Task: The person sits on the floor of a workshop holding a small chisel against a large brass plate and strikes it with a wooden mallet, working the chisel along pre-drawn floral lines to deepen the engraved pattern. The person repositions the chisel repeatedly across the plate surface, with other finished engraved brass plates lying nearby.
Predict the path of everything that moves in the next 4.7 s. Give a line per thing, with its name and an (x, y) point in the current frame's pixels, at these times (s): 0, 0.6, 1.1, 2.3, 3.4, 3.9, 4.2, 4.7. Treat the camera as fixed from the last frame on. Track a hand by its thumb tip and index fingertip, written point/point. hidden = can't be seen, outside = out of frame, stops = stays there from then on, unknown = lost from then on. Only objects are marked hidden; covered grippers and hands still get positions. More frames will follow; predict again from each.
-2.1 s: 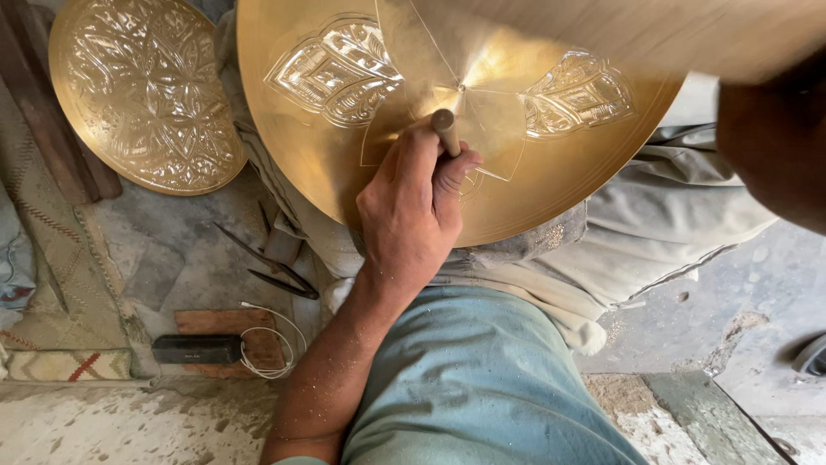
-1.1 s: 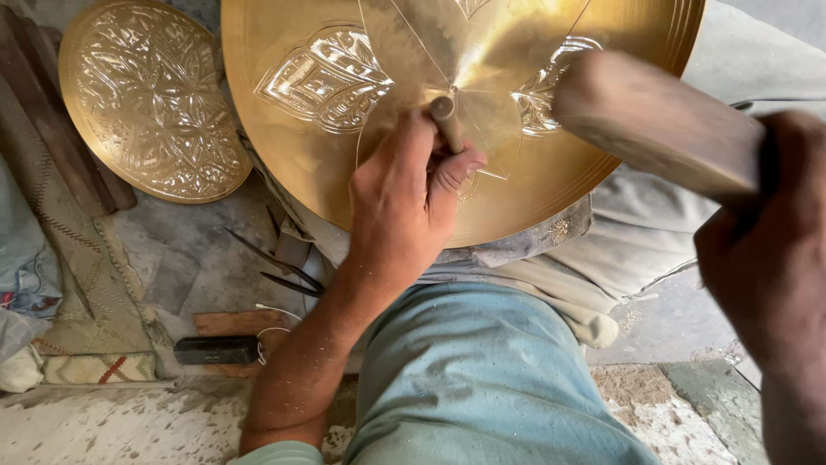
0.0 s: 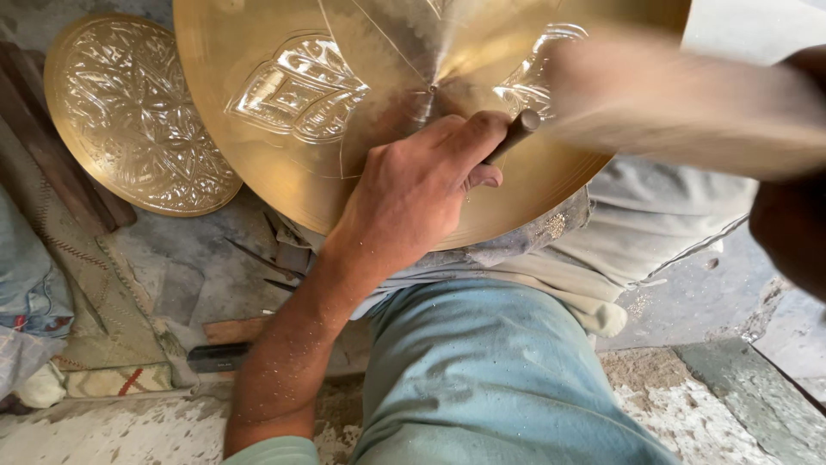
small metal chisel: (512, 134) (560, 197) (535, 161) hidden (109, 201) (137, 65) outside hidden
wooden mallet: (684, 106) (727, 241) (759, 214) (494, 129) outside outside (825, 352) (791, 355)
left hand: (498, 170)/(501, 125) (498, 182)/(532, 181) (500, 186)/(521, 142) (430, 187)/(413, 174) (157, 168)/(127, 169) (167, 30)/outside outside unknown
right hand: (723, 142)/(735, 92) (646, 250)/(693, 222) (688, 248)/(749, 215) (714, 163)/(623, 66) (798, 213)/outside (755, 329)/(786, 323) (739, 334)/(776, 326) (740, 333)/(779, 325)

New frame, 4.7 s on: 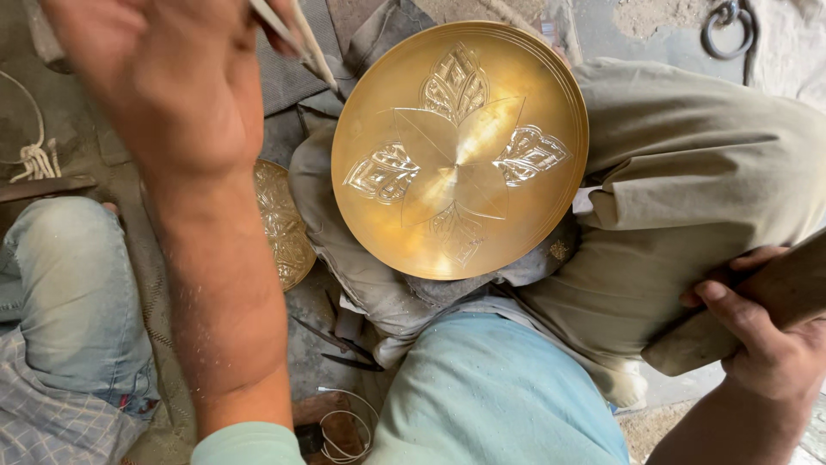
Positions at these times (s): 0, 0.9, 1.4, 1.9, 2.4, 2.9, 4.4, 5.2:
small metal chisel: (294, 39) (306, 257) (309, 167) (315, 269) (310, 258) (432, 182) (437, 197) (428, 219)
wooden mallet: (755, 304) (760, 292) (778, 230) (783, 200) (758, 197) (660, 58) (432, 134) (457, 153)
white rope with frayed knot: (506, 13) (385, 117) (374, 121) (371, 144) (379, 156) stops
left hand: outside (316, 257)/(312, 249) (318, 185)/(308, 159) (337, 267)/(321, 260) (337, 249)/(316, 237) (457, 186)/(434, 169) (461, 198)/(445, 206) (448, 211)/(436, 216)
right hand: (716, 297)/(738, 284) (734, 274)/(755, 264) (718, 235)/(741, 227) (721, 225)/(734, 219) (699, 222)/(715, 215) (669, 136)/(692, 68) (511, 123)/(480, 104) (524, 113)/(450, 108)

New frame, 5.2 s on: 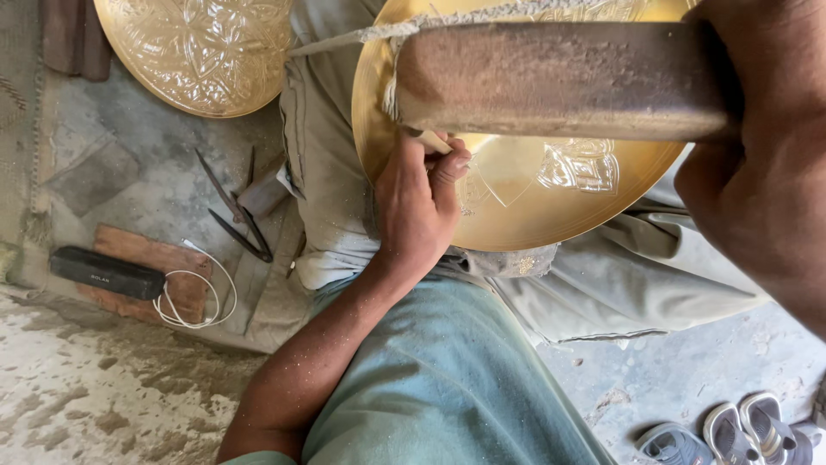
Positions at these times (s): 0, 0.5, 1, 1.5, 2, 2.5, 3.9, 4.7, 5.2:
small metal chisel: (434, 141) hidden hidden hidden hidden (543, 161) (550, 168) (457, 137) hidden
wooden mallet: (574, 80) (452, 141) (408, 179) (586, 116) (593, 122) (725, 189) (694, 238) (560, 94) (539, 139)
left hand: (464, 148)/(445, 144) (458, 167)/(445, 161) (462, 189)/(454, 183) (470, 164)/(446, 149) (491, 164)/(463, 162) (522, 167)/(557, 149) (516, 169)/(567, 156) (483, 150)/(462, 131) (459, 171)/(444, 166)
right hand: (699, 93)/outside (595, 125)/(607, 96) (548, 125)/(581, 102) (751, 174)/(739, 59) (719, 154)/(724, 54) (684, 265)/(709, 229) (641, 282)/(678, 252) (710, 177)/(727, 146) (685, 159)/(691, 119)

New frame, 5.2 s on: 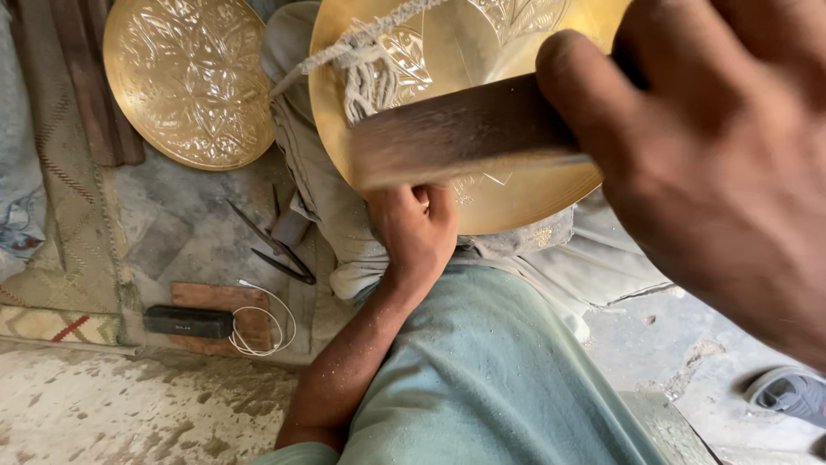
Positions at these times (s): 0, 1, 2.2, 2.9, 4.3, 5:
small metal chisel: hidden hidden (553, 186) (418, 164) (308, 154) (316, 176)
wooden mallet: (471, 129) (392, 129) (598, 231) (607, 124) (733, 239) (710, 259)
left hand: (442, 166)/(427, 165) (455, 166)/(447, 162) (516, 174)/(540, 172) (456, 167)/(435, 167) (330, 167)/(311, 147) (355, 185)/(329, 172)
right hand: (621, 108)/(605, 71) (548, 114)/(544, 55) (606, 292)/(627, 258) (701, 166)/(720, 118) (669, 252)/(680, 246) (642, 267)/(659, 256)

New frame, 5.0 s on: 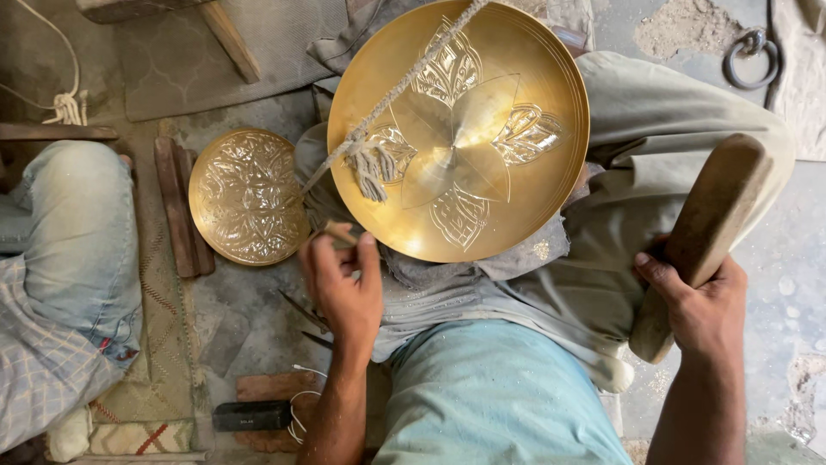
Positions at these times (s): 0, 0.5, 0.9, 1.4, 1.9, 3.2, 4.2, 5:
small metal chisel: (341, 235) (434, 158) (445, 157) (443, 157) (443, 159) (457, 164) (461, 168) (460, 176)
wooden mallet: (703, 239) (699, 190) (637, 94) (637, 98) (635, 96) (579, 111) (638, 119) (552, 150)
left hand: (370, 237)/(350, 231) (451, 172)/(434, 152) (461, 173)/(445, 148) (461, 172)/(441, 163) (459, 173)/(444, 151) (467, 184)/(460, 150) (468, 190)/(459, 160) (468, 194)/(463, 164)
right hand: (645, 261)/(658, 249) (642, 237)/(680, 209) (599, 147)/(623, 83) (600, 135)/(587, 73) (610, 126)/(573, 70) (643, 150)/(597, 95) (633, 169)/(611, 122) (639, 168)/(617, 110)

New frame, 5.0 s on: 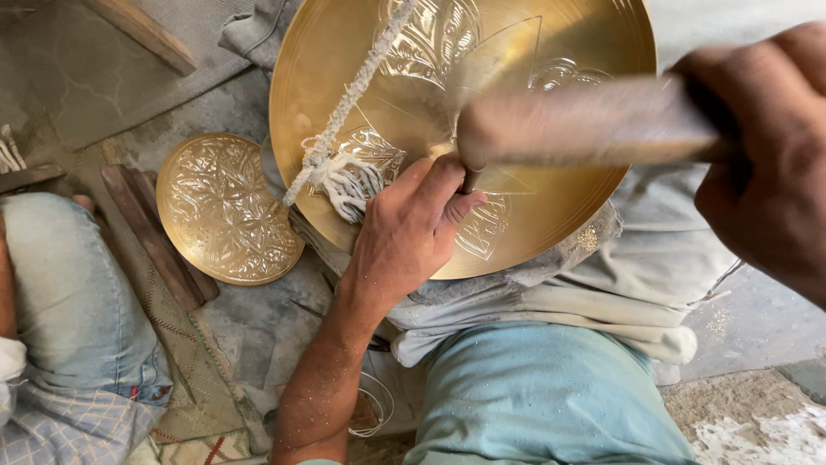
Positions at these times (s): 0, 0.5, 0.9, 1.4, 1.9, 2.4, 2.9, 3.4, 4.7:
wooden mallet: (594, 123) (746, 79) (730, 82) (602, 114) (596, 129) (630, 99) (610, 106) (677, 79) (580, 109)
left hand: (483, 200)/(470, 164) (484, 198)/(475, 158) (484, 196)/(477, 153) (480, 194)/(472, 155) (479, 197)/(467, 157) (476, 202)/(459, 161) (481, 204)/(462, 165) (479, 203)/(462, 162) (474, 206)/(455, 177)
right hand: (730, 131)/(700, 55) (733, 136)/(701, 59) (723, 142)/(685, 80) (725, 145)/(682, 83) (720, 135)/(686, 74) (717, 133)/(672, 75) (710, 135)/(652, 73) (700, 135)/(642, 67) (677, 148)/(644, 90)

